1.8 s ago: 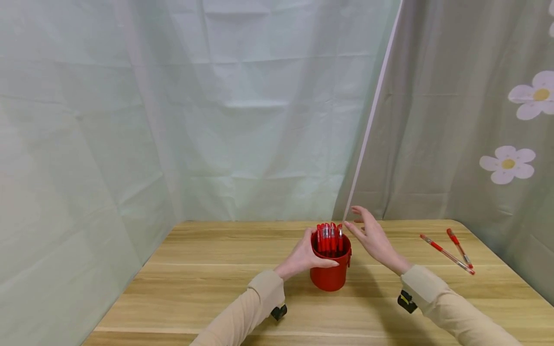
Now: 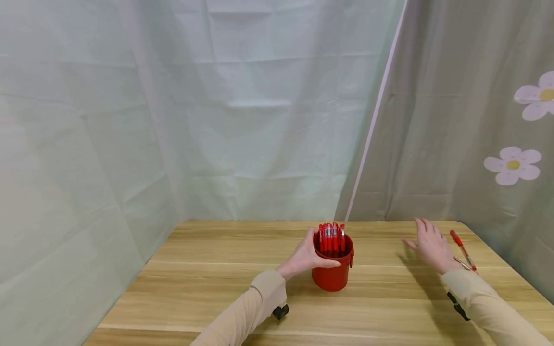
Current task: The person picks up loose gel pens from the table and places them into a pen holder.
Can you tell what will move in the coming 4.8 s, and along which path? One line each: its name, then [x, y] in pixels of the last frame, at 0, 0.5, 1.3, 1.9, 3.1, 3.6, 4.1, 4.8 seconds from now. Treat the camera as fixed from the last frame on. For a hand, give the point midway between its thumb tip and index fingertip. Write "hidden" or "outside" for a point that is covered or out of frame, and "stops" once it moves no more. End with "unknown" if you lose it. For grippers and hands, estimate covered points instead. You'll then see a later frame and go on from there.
red gel pen: [456, 259] [456, 259] [428, 237] [432, 239] hidden [431, 232] [425, 223] hidden
right hand: [402, 230] [414, 233] [420, 243] [424, 243] unknown

